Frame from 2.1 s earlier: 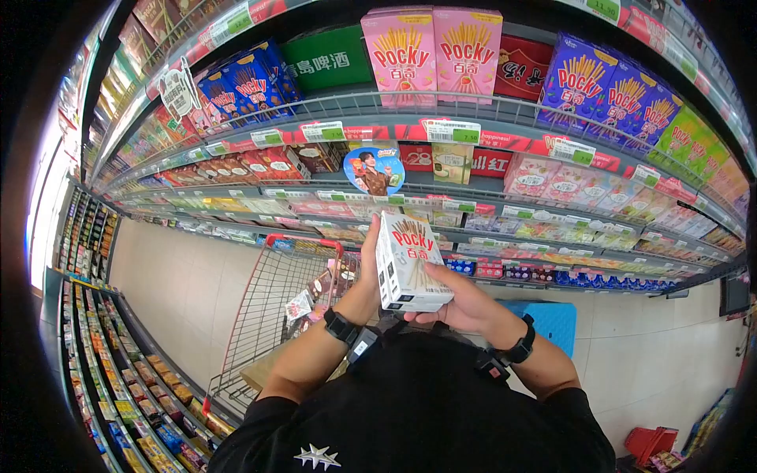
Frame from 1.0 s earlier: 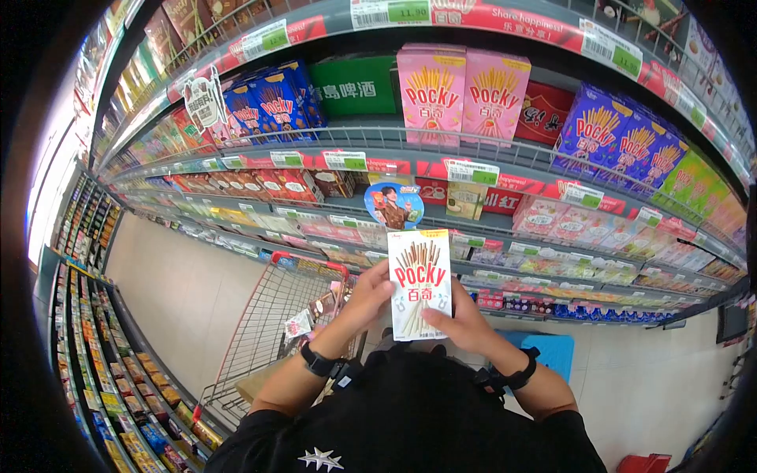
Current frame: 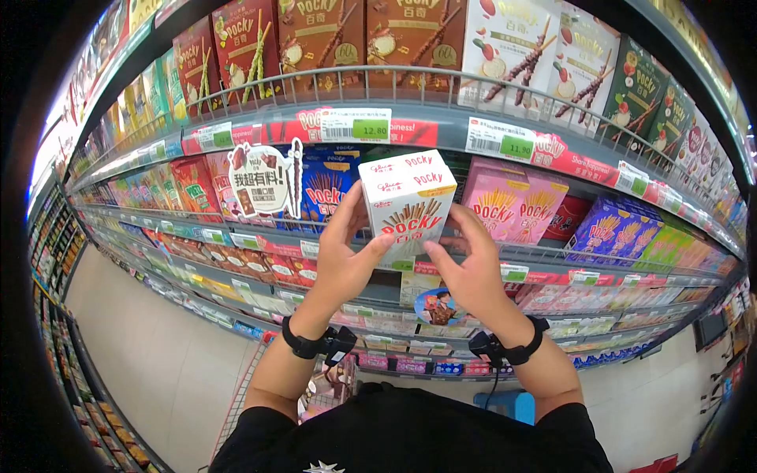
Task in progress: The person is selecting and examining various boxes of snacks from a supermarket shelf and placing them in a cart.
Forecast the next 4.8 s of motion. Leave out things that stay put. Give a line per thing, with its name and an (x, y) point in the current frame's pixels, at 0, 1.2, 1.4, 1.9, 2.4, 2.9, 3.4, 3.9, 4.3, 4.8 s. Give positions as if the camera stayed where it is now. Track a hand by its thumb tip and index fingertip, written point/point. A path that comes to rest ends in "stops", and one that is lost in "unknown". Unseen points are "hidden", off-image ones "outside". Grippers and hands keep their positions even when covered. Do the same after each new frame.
stack of white Pocky boxes: (408, 207) (419, 153) (415, 155) (424, 156) (378, 163) (392, 186) (398, 186) (405, 187) (411, 184) (415, 189)
left hand: (394, 229)/(366, 175) (427, 164)/(406, 143) (425, 167)/(402, 143) (442, 174)/(410, 143) (421, 188)/(393, 155) (401, 212)/(366, 169) (406, 206)/(371, 166) (410, 213)/(378, 168) (415, 203)/(386, 152) (393, 182)/(405, 144)
right hand: (429, 240)/(440, 198) (455, 182)/(476, 153) (451, 182)/(471, 153) (462, 183)/(477, 153) (442, 194)/(447, 180) (416, 204)/(421, 172) (415, 201)/(429, 167) (420, 195)/(435, 163) (422, 194)/(427, 147) (449, 168)/(438, 154)

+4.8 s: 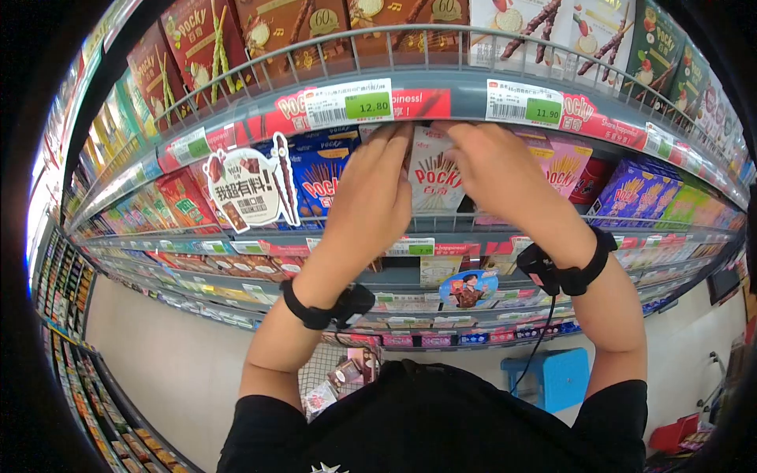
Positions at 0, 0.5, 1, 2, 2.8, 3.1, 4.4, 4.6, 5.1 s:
stack of white Pocky boxes: (426, 169) (426, 168) (415, 171) (425, 157) (418, 205) stops
left hand: (400, 167)/(409, 118) (398, 143)/(408, 123) (400, 147)/(415, 124) (452, 173)/(461, 119) (573, 151)/(561, 113) (581, 156)/(566, 115) (336, 450)/(338, 448) (333, 441)/(334, 440) (340, 430)/(342, 433)
right hand: (466, 142)/(451, 126) (475, 150)/(461, 131) (468, 145)/(454, 120) (513, 163)/(503, 137) (606, 157)/(598, 128) (611, 154)/(604, 124) (319, 414)/(307, 400) (255, 422)/(247, 408) (243, 428)/(236, 423)

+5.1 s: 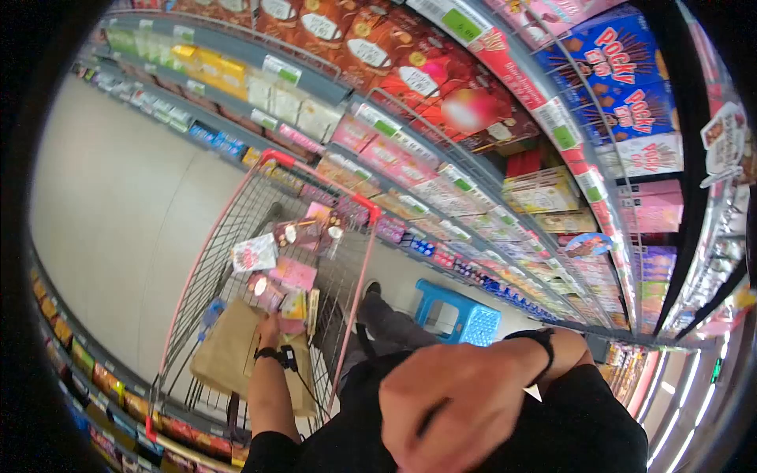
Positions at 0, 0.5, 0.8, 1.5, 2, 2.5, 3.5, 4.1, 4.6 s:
dark brown Pejoy box: (266, 291) (263, 284) (271, 288) (523, 303) (586, 328) (601, 307) (573, 313) (568, 315) (558, 296)
left hand: (276, 308)/(273, 311) (276, 289)/(274, 291) (279, 297)/(279, 298) (521, 338)/(520, 314) (593, 337)/(597, 309) (604, 311)/(609, 280) (590, 303)/(577, 300) (581, 309)/(568, 303) (573, 290)/(556, 278)
right hand: outside (393, 346)/(385, 336) (420, 344)/(414, 337) (562, 342)/(572, 319) (595, 340)/(600, 321) (612, 326)/(620, 310) (590, 319)/(584, 309) (590, 318)/(582, 309) (582, 303)/(574, 290)

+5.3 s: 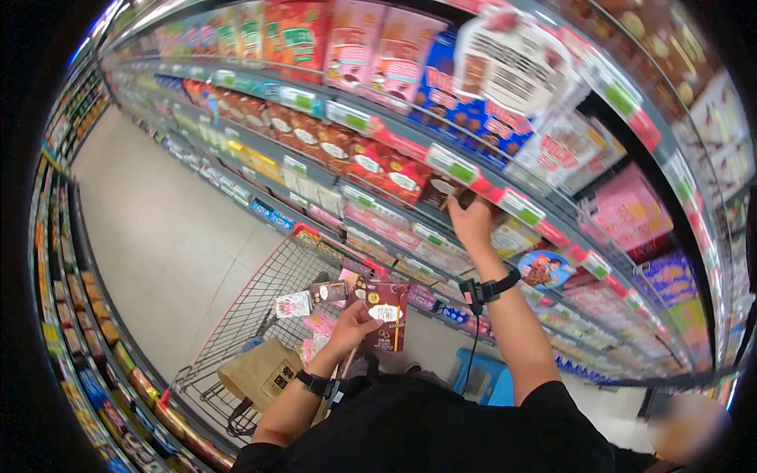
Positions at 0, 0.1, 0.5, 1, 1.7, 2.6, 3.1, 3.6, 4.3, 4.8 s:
dark brown Pejoy box: (382, 316) (369, 320) (362, 315) (418, 319) (486, 394) (482, 387) (480, 387) (475, 389) stops
stack of dark brown Pejoy boxes: (445, 193) (444, 193) (449, 195) (458, 330) (488, 381) (470, 358) (468, 359) (463, 361) stops
left hand: (380, 318)/(374, 313) (367, 322)/(366, 308) (359, 318)/(356, 307) (415, 320)/(414, 304) (492, 370)/(496, 369) (470, 347)/(489, 343) (469, 349)/(490, 346) (461, 353)/(482, 351) unknown
right hand: (450, 195)/(475, 180) (447, 191)/(471, 176) (451, 201)/(469, 181) (490, 324)/(489, 302) (526, 373)/(509, 364) (508, 358)/(495, 339) (502, 361)/(488, 344) (500, 362)/(482, 347) stops

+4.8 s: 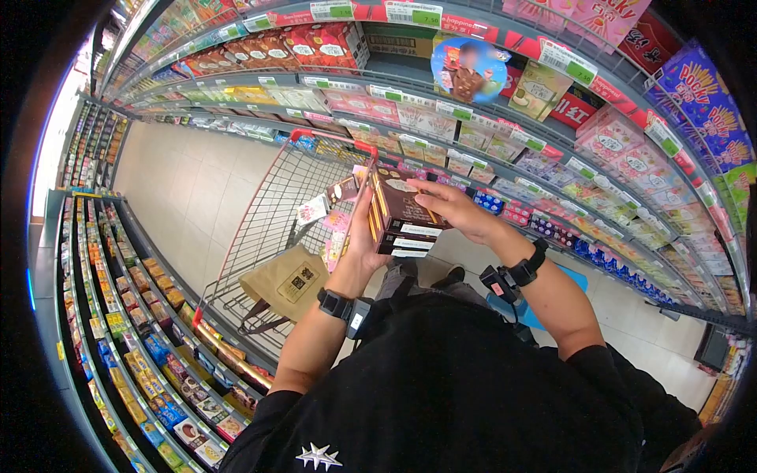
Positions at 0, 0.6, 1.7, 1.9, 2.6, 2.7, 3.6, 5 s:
dark brown Pejoy box: (400, 238) (397, 237) (403, 203) (379, 174) (359, 154) (359, 153) (378, 118) (399, 63)
stack of dark brown Pejoy boxes: (406, 212) (448, 206) (403, 231) (374, 198) (352, 181) (352, 180) (372, 149) (404, 57)
left hand: (371, 183)/(405, 183) (382, 216)/(397, 212) (378, 168)/(383, 166) (355, 140)/(363, 142) (335, 125)/(344, 130) (331, 124)/(341, 128) (346, 84)/(355, 88) (359, 73)/(350, 63)
right hand: (417, 194)/(407, 182) (460, 214)/(453, 192) (399, 180)/(388, 184) (369, 145)/(359, 156) (342, 128)/(335, 144) (347, 129)/(338, 141) (371, 94)/(379, 89) (371, 76)/(375, 67)

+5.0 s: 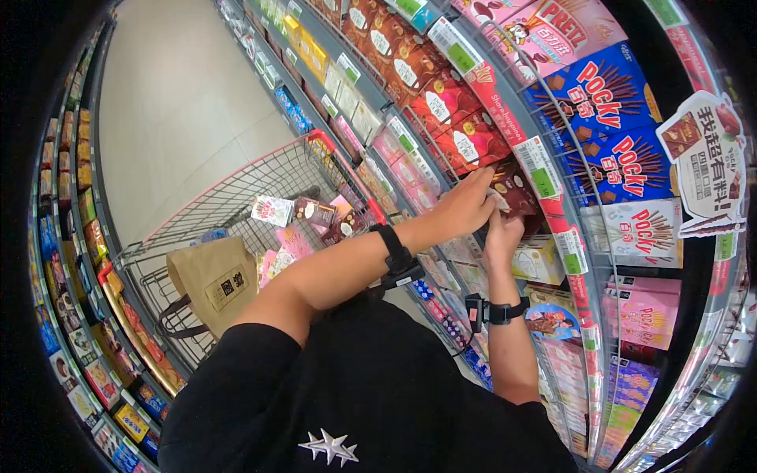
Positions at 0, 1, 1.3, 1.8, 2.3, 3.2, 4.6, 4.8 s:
pink Pocky box: (293, 242) (293, 242) (293, 242) (293, 242) (292, 226) (335, 198) (583, 426) (587, 420)
left hand: (496, 194)/(491, 164) (479, 231)/(471, 187) (407, 214)/(413, 195) (281, 246)/(277, 246) (299, 233)/(296, 238) (315, 216)/(315, 210) (584, 401)/(577, 393) (587, 396)/(582, 385)
right hand: (494, 196)/(501, 187) (481, 203)/(483, 205) (477, 220)/(495, 205) (405, 287)/(403, 278) (393, 307)/(391, 300) (408, 300)/(407, 293) (572, 419)/(573, 404) (573, 412)/(576, 397)

